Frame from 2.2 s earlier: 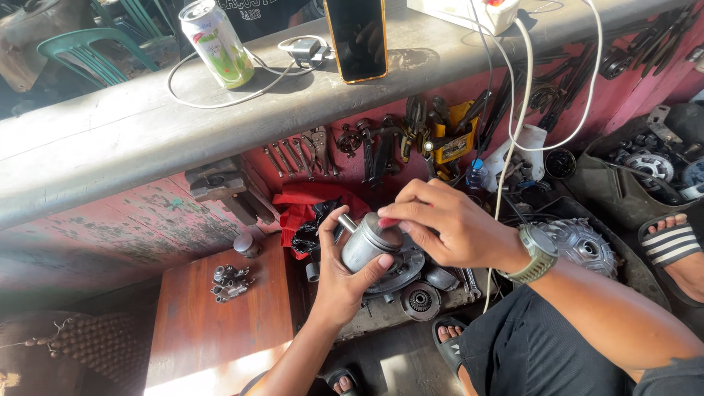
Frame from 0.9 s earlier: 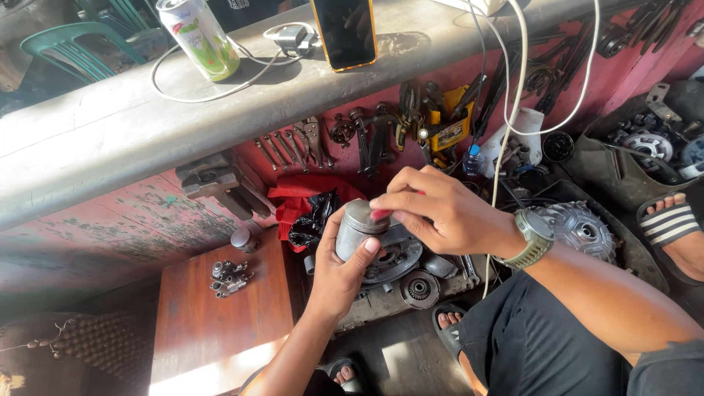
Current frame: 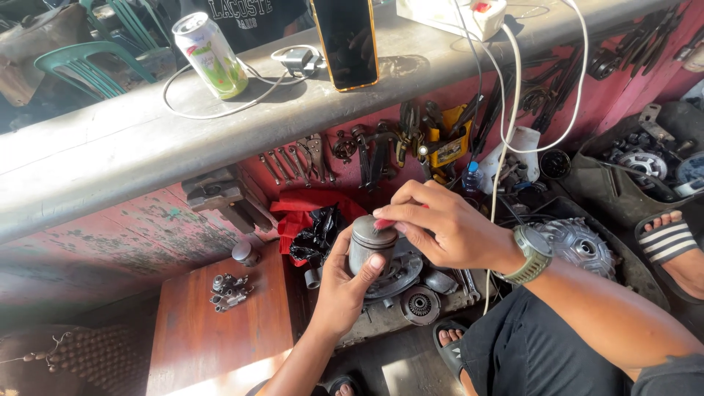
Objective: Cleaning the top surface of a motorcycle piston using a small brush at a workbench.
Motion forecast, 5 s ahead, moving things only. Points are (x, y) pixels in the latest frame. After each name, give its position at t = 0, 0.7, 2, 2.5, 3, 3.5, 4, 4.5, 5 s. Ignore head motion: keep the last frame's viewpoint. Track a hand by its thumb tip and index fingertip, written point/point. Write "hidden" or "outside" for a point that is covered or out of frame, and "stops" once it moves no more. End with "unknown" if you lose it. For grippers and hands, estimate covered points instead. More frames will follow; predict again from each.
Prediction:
left hand: (379, 258)/(374, 224) (369, 255)/(378, 228) (365, 249)/(375, 238) (379, 253)/(378, 230) (376, 253)/(372, 231) (378, 252)/(372, 233) (375, 249)/(375, 232) (373, 248)/(373, 229) (374, 249)/(373, 225)

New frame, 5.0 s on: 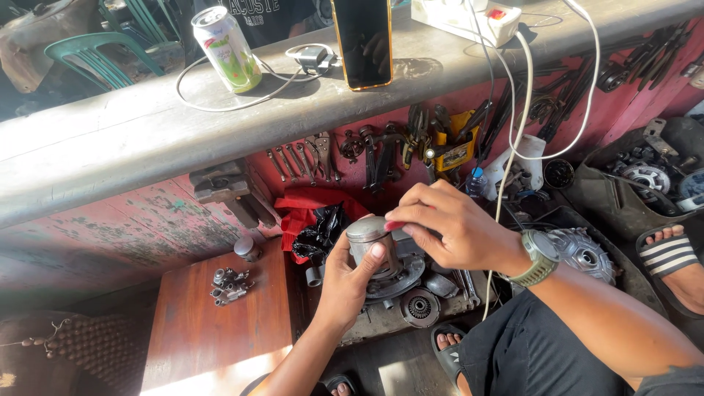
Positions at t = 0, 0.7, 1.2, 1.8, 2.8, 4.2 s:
silver metal piston: (372, 246) (373, 246) (381, 232) (408, 212) (416, 198) (371, 243)
small red-handled brush: (394, 225) (395, 215) (395, 208) (426, 182) (427, 175) (388, 219)
left hand: (381, 247)/(379, 222) (374, 244)/(377, 217) (367, 224)/(386, 206) (381, 194)/(416, 183) (391, 180)/(425, 168) (334, 230)/(384, 212)
right hand: (403, 226)/(387, 219) (407, 217)/(387, 209) (407, 208)/(389, 201) (435, 182)/(420, 172) (441, 179)/(423, 162) (398, 215)/(381, 210)

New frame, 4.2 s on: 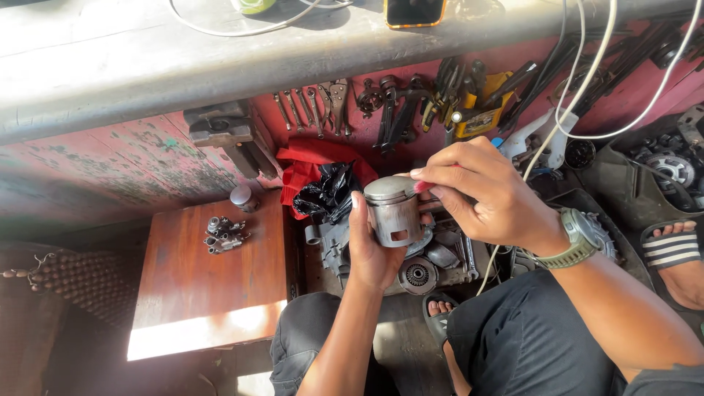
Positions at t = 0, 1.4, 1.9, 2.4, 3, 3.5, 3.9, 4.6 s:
left hand: (354, 193)/(412, 178) (370, 208)/(407, 180) (377, 203)/(414, 184) (377, 203)/(410, 178) (374, 204)/(412, 182) (377, 204)/(416, 184) (373, 203)/(417, 181) (378, 208)/(419, 183)
right hand: (435, 183)/(416, 175) (444, 187)/(426, 182) (435, 200)/(413, 192) (440, 188)/(421, 181) (441, 186)/(421, 181) (440, 195)/(418, 190) (438, 189)/(419, 182) (442, 194)/(418, 190)

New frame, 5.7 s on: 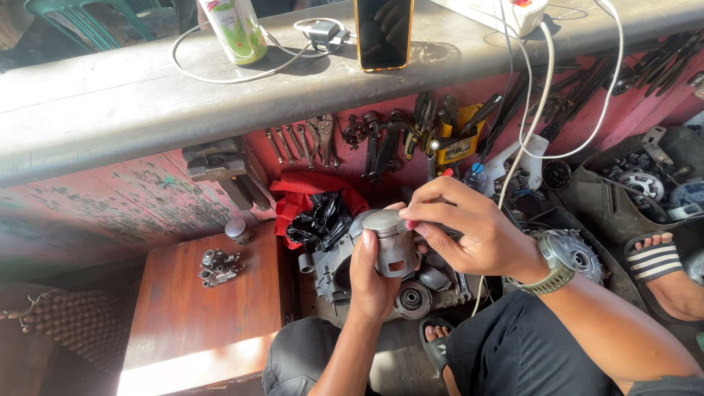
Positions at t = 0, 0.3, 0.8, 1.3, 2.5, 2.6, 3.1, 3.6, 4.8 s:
small red-handled brush: (411, 223) (411, 224) (412, 217) (410, 225) (413, 222) (412, 226) (421, 207) (416, 225) (419, 221)
right hand: (417, 224)/(401, 218) (417, 223)/(399, 217) (421, 212)/(402, 209) (417, 223)/(399, 217) (421, 220)/(401, 216) (421, 225)/(401, 219) (428, 205)/(411, 202) (422, 228)/(409, 218) (421, 226)/(409, 215)

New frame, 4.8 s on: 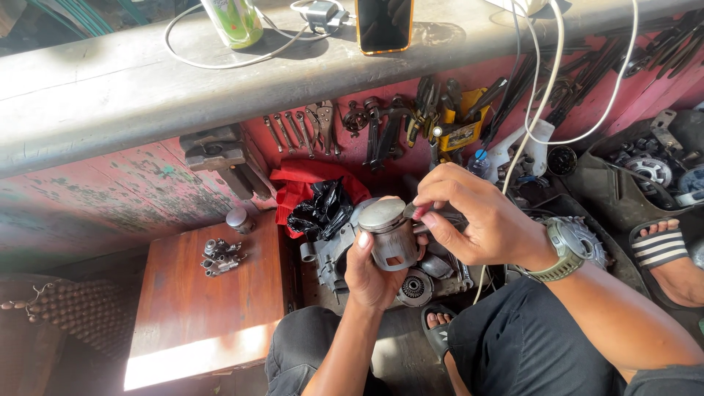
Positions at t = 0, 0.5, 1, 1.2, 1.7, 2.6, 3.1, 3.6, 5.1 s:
small red-handled brush: (420, 211) (422, 217) (422, 209) (421, 210) (418, 208) (415, 215) (411, 222) (413, 217) (420, 199)
left hand: (366, 236)/(396, 199) (376, 238)/(397, 200) (380, 235)/(401, 194) (383, 239)/(400, 196) (375, 240)/(396, 199) (385, 238)/(397, 201) (385, 238)/(394, 201) (388, 237)/(397, 199) (373, 225)/(370, 181)
right hand: (422, 216)/(410, 206) (422, 221)/(411, 213) (424, 214)/(411, 205) (422, 214)/(410, 205) (420, 212)/(408, 203) (419, 219)/(403, 210) (418, 227)/(400, 217) (419, 219)/(401, 215) (421, 200)/(409, 191)

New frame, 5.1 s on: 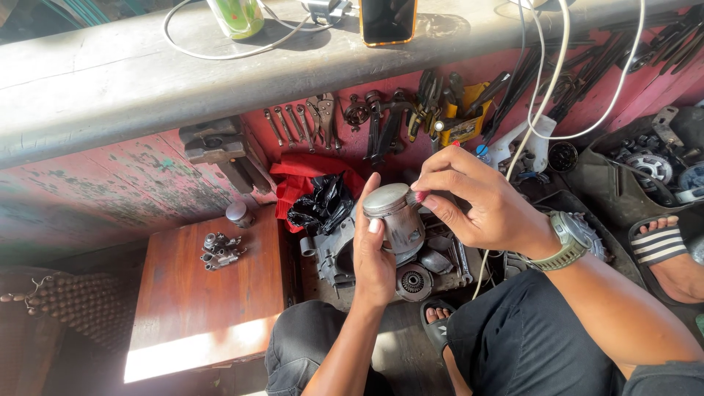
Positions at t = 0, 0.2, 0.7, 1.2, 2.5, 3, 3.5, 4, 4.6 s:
left hand: (374, 222)/(370, 177) (374, 222)/(370, 179) (370, 225)/(376, 175) (378, 221)/(387, 176) (372, 229)/(382, 190) (359, 223)/(382, 187) (357, 221)/(386, 184) (363, 232)/(387, 190) (425, 230)/(380, 186)

